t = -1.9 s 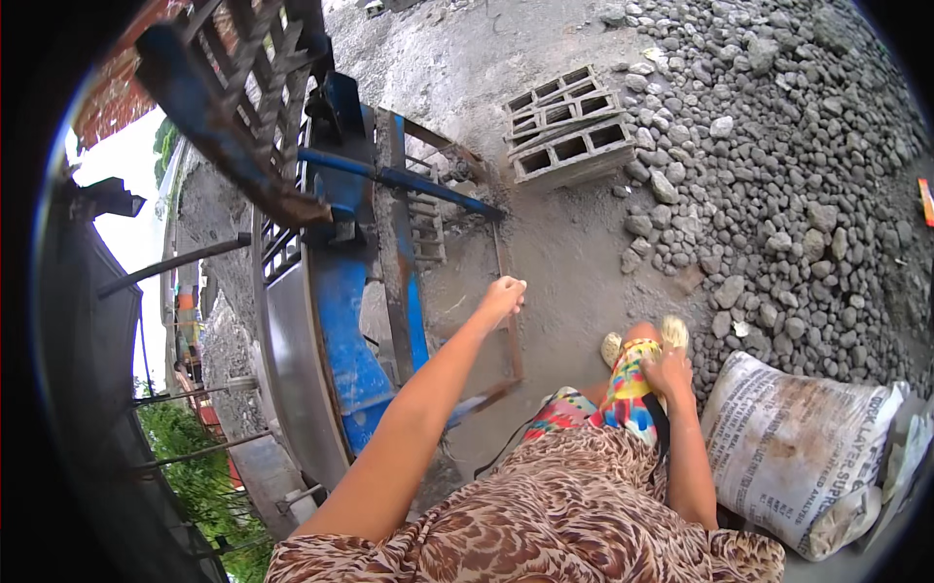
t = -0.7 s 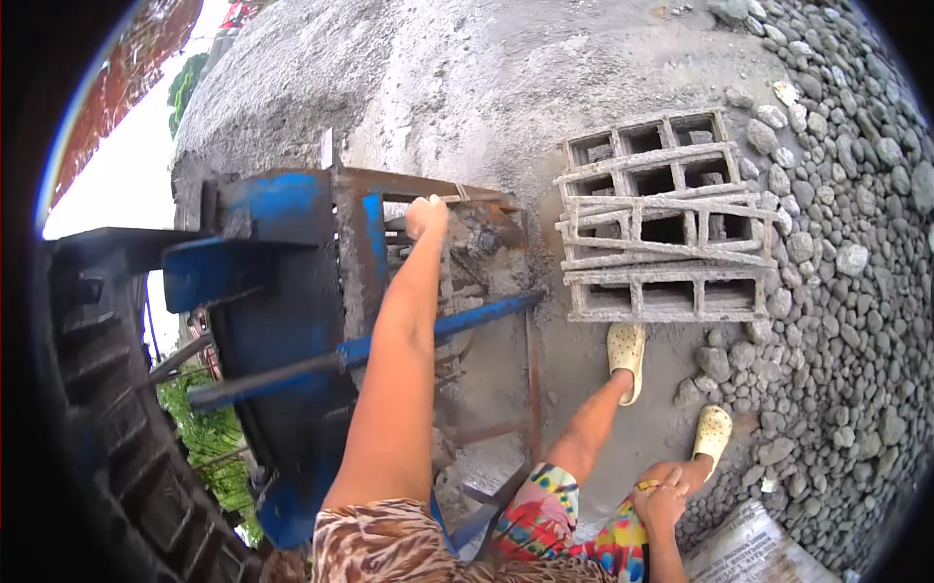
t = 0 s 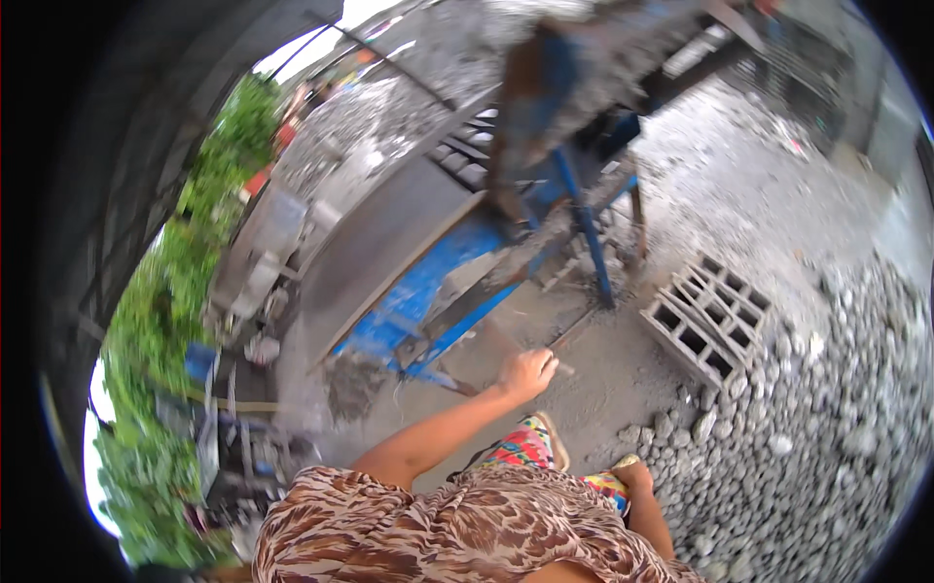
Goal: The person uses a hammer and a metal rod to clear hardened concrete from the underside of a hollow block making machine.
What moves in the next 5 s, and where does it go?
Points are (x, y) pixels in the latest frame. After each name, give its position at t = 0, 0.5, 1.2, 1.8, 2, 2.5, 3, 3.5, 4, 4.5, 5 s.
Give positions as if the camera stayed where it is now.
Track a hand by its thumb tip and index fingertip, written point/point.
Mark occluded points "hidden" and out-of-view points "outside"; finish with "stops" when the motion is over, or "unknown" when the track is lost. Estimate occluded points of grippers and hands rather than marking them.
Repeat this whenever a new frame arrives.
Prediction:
flat metal rod (chisel): (559, 366) hidden hidden (249, 486) (244, 543) outside outside (224, 552) (231, 548) (224, 559) (216, 571)
claw hammer: hidden hidden hidden hidden hidden hidden hidden (206, 563) (221, 565) (233, 582) outside
thin black cable: hidden hidden hidden outside outside outside outside outside outside (250, 580) outside
left hand: (555, 355)/(545, 356) (410, 476)/(408, 476) (308, 493)/(308, 494) (244, 487)/(246, 487) (236, 543)/(238, 545) outside outside (208, 563)/(211, 562) (225, 555)/(228, 556) (231, 570)/(234, 572) (216, 578)/(221, 580)
right hand: (613, 466)/(629, 467) (580, 460)/(586, 458) (330, 497)/(324, 494) (252, 484)/(250, 484) (267, 481)/(267, 479) (298, 429)/(302, 428) (293, 446)/(297, 444) (248, 511)/(253, 510) (220, 548)/(228, 554) outside outside

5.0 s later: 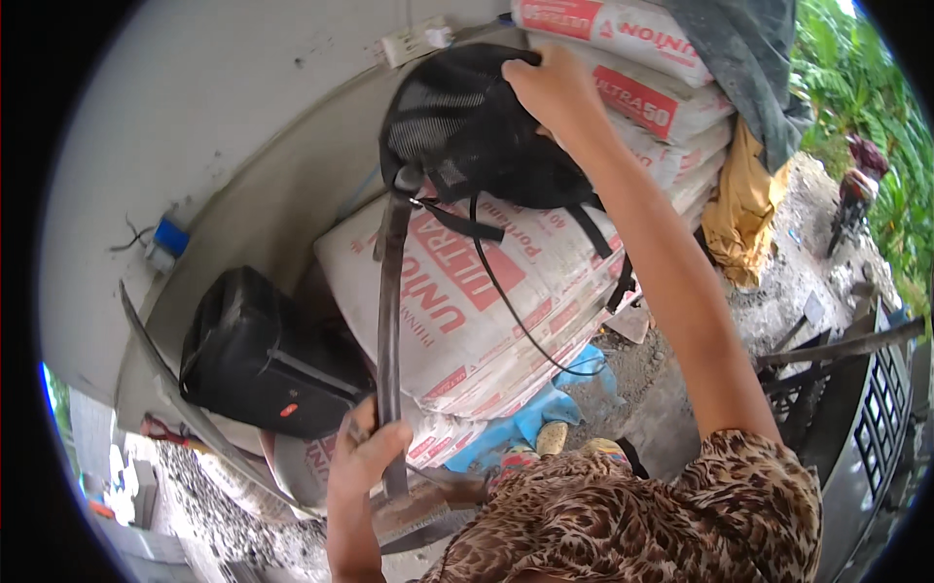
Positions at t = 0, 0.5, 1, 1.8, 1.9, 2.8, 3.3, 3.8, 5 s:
flat metal rod (chisel): (413, 469) (370, 480) (310, 519) (729, 405) (724, 409) (768, 418) (755, 384) (762, 402) (733, 326)
claw hammer: (390, 313) (341, 342) (310, 380) (747, 416) (753, 422) (780, 454) (765, 425) (774, 441) (741, 370)
black bag with straps: (493, 138) (517, 146) (496, 159) (512, 156) stops
thin black cable: (508, 303) (510, 297) (519, 297) (583, 363) (583, 363) (407, 352) (317, 271) (322, 179) (627, 284)
left hand: (404, 424)/(404, 424) (351, 439)/(356, 437) (349, 508)/(360, 491) (791, 319)/(775, 339) (784, 315)/(772, 326) (484, 428)/(487, 435) (259, 444)/(272, 435) (243, 160)/(232, 167) (740, 337)/(739, 341)
right hand: (515, 65)/(525, 77) (538, 34)/(557, 32) (448, 135)/(477, 136) (716, 425)/(724, 420) (719, 429)/(728, 425) (754, 464)/(759, 464) (748, 435)/(753, 434) (750, 454)/(753, 456) (737, 410)/(744, 407)

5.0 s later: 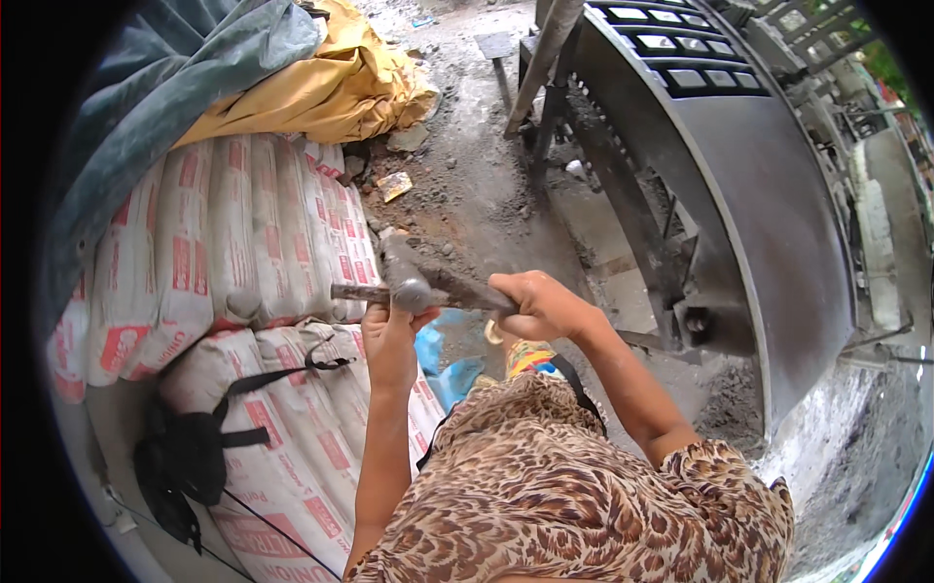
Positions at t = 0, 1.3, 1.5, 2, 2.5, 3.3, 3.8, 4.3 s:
flat metal rod (chisel): (379, 294) (501, 128) (501, 141) (527, 125) (515, 164) (511, 165) (555, 150) (591, 155)
claw hammer: (452, 289) (525, 194) (529, 216) (576, 240) (568, 188) (563, 177) (578, 193) (582, 237)
left hand: (399, 288)/(409, 283) (500, 128)/(505, 131) (505, 146)/(510, 147) (534, 139)/(536, 140) (507, 168)/(513, 170) (513, 173)/(518, 174) (559, 157)/(562, 156) (587, 162)/(591, 159)
right hand: (505, 318)/(508, 302) (508, 208)/(516, 224) (517, 231)/(521, 241) (565, 255)/(575, 262) (555, 209)/(573, 201) (559, 190)/(573, 183) (565, 213)/(576, 212) (562, 242)/(576, 242)

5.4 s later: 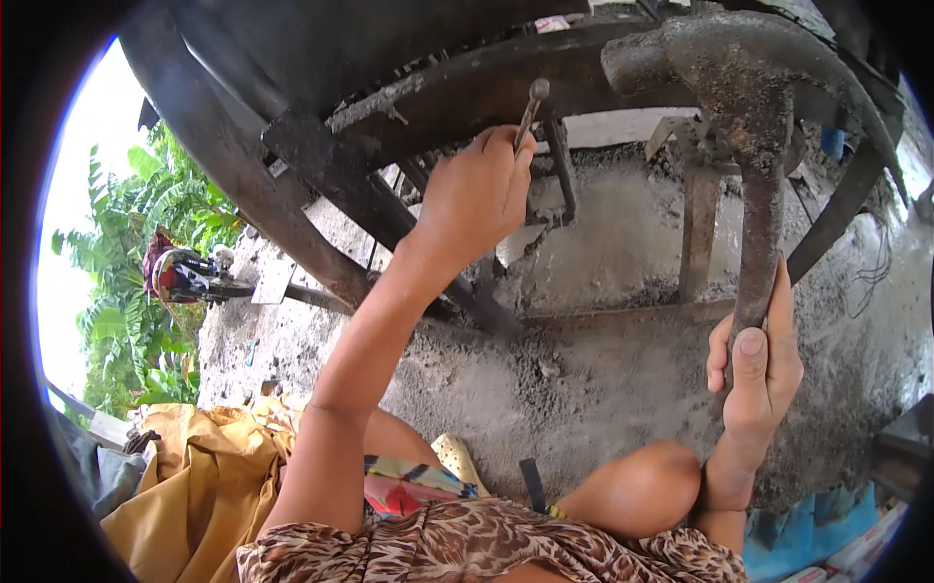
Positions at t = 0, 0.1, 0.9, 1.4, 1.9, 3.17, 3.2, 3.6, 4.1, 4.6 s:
flat metal rod (chisel): (522, 134) (533, 128) (539, 148) (514, 183) (521, 154) (544, 156) (541, 156) (534, 155) (545, 166) (527, 164)
claw hammer: (760, 211) (814, 202) (755, 218) (794, 241) (819, 251) (713, 212) (705, 215) (701, 216) (816, 246) (680, 222)
left hand: (525, 152)/(520, 146) (531, 153)/(527, 146) (538, 169)/(533, 161) (513, 201)/(504, 195) (532, 171)/(527, 163) (543, 169)/(543, 163) (542, 168)/(542, 161) (536, 169)/(535, 162) (542, 182)/(544, 175) (528, 181)/(529, 170)
right hand: (753, 325)/(764, 249) (777, 321)/(793, 243) (764, 328)/(763, 254) (773, 351)/(785, 280) (800, 345)/(796, 278) (726, 337)/(741, 262) (725, 338)/(736, 264) (727, 337)/(735, 257) (754, 353)/(771, 268) (739, 349)/(761, 270)

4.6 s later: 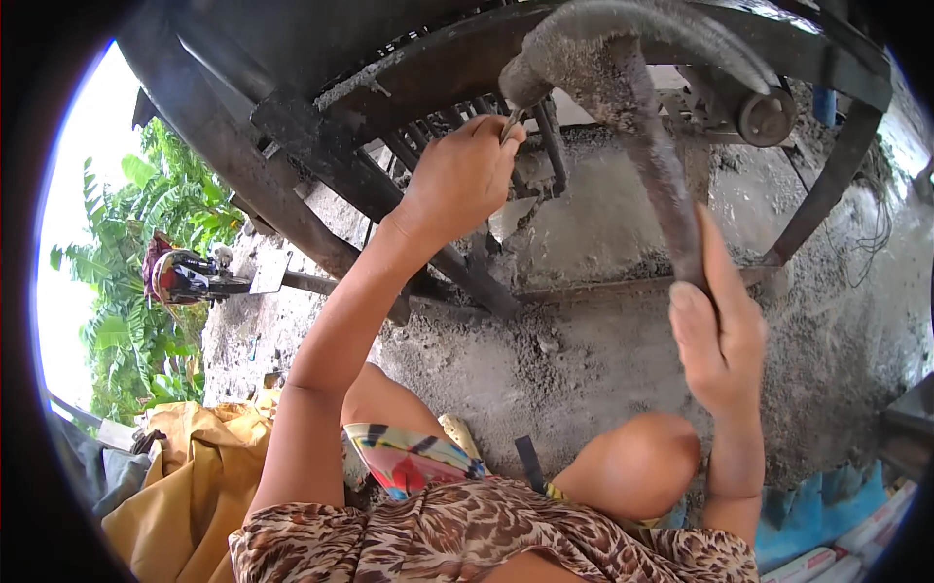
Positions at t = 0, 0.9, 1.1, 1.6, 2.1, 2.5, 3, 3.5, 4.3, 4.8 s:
flat metal rod (chisel): (509, 130) (499, 149) (511, 145) (544, 192) (545, 193) (513, 207) (510, 166) (501, 142) (492, 131) (518, 159)
claw hammer: (660, 168) (797, 234) (776, 231) (666, 233) (759, 279) (706, 307) (790, 312) (791, 270) (838, 194) (812, 241)
left hand: (511, 145)/(512, 136) (504, 174)/(495, 171) (515, 170)/(503, 168) (534, 202)/(524, 191) (536, 208)/(527, 191) (508, 217)/(500, 205) (509, 185)/(500, 173) (506, 164)/(497, 158) (494, 156)/(487, 151) (510, 178)/(500, 173)
right hand: (732, 294)/(749, 215) (776, 336)/(786, 270) (753, 329)/(767, 264) (698, 329)/(720, 253) (715, 349)/(731, 292) (699, 367)/(709, 314) (749, 363)/(758, 299) (760, 335)/(775, 264) (794, 307)/(810, 211) (781, 329)/(791, 253)

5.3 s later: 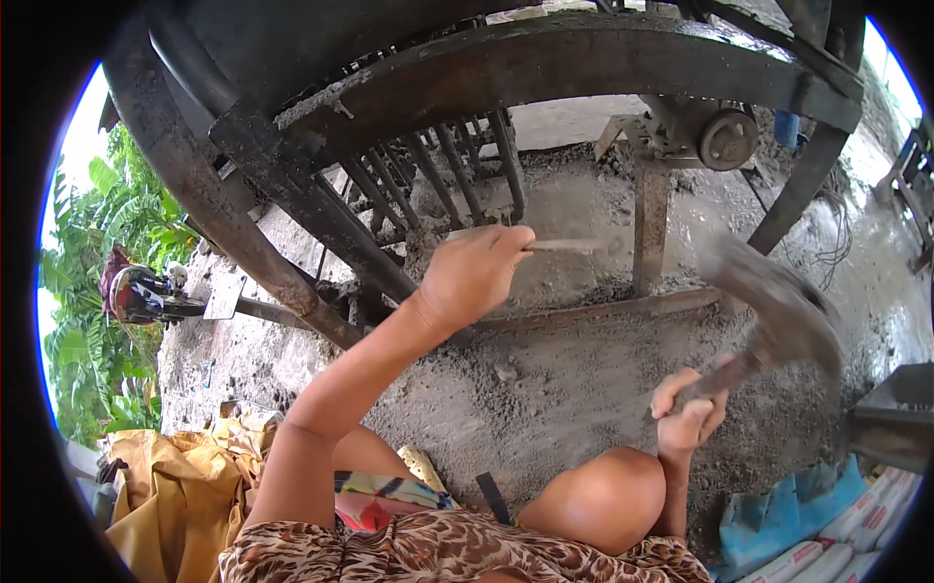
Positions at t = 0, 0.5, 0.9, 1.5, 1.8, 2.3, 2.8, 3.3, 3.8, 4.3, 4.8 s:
flat metal rod (chisel): (534, 245) (531, 278) (511, 279) (518, 252) (470, 177) (448, 155) (437, 146) (437, 153) (432, 158) (425, 175) (436, 156)
claw hammer: (737, 367) (751, 409) (712, 399) (736, 359) (732, 336) (704, 321) (696, 287) (698, 155) (614, 162) (684, 182) (701, 203)
left hand: (518, 251)/(523, 236) (502, 277)/(520, 263) (481, 278)/(499, 264) (490, 255)/(504, 235) (464, 198)/(464, 189) (455, 177)/(455, 172) (441, 176)/(440, 174) (441, 176)/(438, 173) (441, 184)/(439, 184) (436, 188)/(433, 184) (443, 182)/(443, 178)
right hand: (696, 399)/(703, 339) (703, 428)/(716, 370) (672, 415)/(669, 371) (713, 401)/(724, 337) (704, 383)/(719, 309) (675, 385)/(679, 300) (672, 354)/(667, 272) (688, 275)/(705, 171) (656, 276)/(671, 184) (680, 289)/(695, 209) (674, 313)/(694, 239)

